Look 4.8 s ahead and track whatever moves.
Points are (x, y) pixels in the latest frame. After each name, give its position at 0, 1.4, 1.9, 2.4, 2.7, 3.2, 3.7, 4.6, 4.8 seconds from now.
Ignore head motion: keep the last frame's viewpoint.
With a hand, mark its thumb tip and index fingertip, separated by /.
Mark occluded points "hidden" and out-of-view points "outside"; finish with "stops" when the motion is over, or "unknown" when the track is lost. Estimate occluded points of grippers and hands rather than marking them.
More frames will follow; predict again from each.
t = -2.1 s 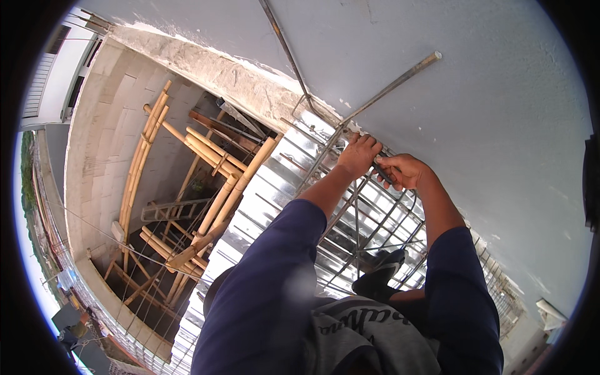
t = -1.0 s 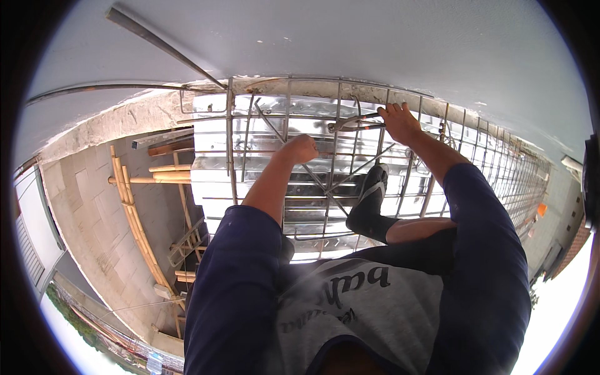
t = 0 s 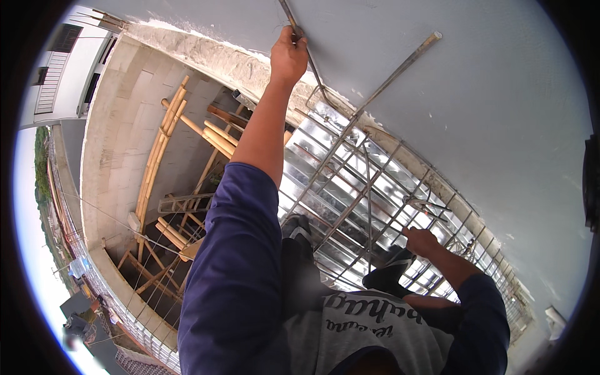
long bent steel rebar: (310, 60) (324, 74) (325, 76) (323, 75) (324, 78) (328, 74) (327, 73) (326, 81) (324, 83)
left hand: (304, 38)/(298, 35) (316, 64)/(321, 57) (318, 67)/(322, 59) (315, 65)/(319, 53) (323, 63)/(324, 59) (322, 69)/(327, 61) (314, 73)/(323, 62) (317, 84)/(323, 68) (316, 82)/(321, 67)
right hand: (410, 242)/(407, 236) (302, 134)/(309, 134) (296, 131)/(302, 131) (298, 132)/(303, 132) (292, 127)/(295, 129) (286, 148)/(289, 149) (292, 157)/(293, 157) (300, 132)/(307, 132) (296, 133)/(305, 133)

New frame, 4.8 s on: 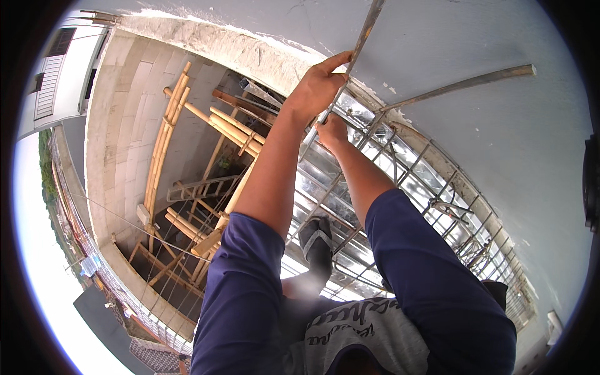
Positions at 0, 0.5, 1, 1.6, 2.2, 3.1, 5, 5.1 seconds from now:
long bent steel rebar: (348, 71) (349, 70) (353, 69) (361, 54) (386, 56) (398, 56) (371, 51) (371, 51)
left hand: (346, 76)/(350, 56) (346, 73)/(350, 55) (353, 79)/(356, 63) (352, 77)/(358, 56) (394, 34)/(384, 10) (385, 38)/outside (374, 189)/(378, 180) (377, 194)/(381, 184)
right hand: (314, 125)/(323, 124) (318, 125)/(325, 121) (311, 125)/(321, 128) (390, 176)/(391, 166) (462, 186)/(464, 177) (464, 193)/(466, 186) (455, 210)/(457, 210) (456, 210)/(457, 209)

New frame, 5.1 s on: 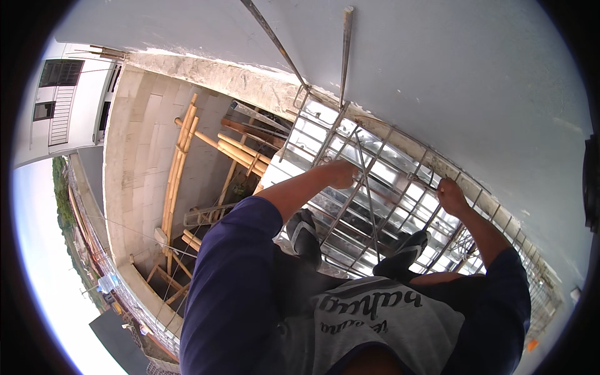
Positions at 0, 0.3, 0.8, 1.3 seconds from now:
metal tie-wire pincers: (428, 187) (433, 189) (421, 186) (395, 172)
left hand: (348, 181)/(354, 173) (373, 187)/(379, 182) (418, 181)/(417, 178) (404, 161)/(404, 162)
right hand: (439, 191)/(441, 190) (440, 195)/(443, 196) (429, 183)/(427, 187) (433, 168)/(433, 173)

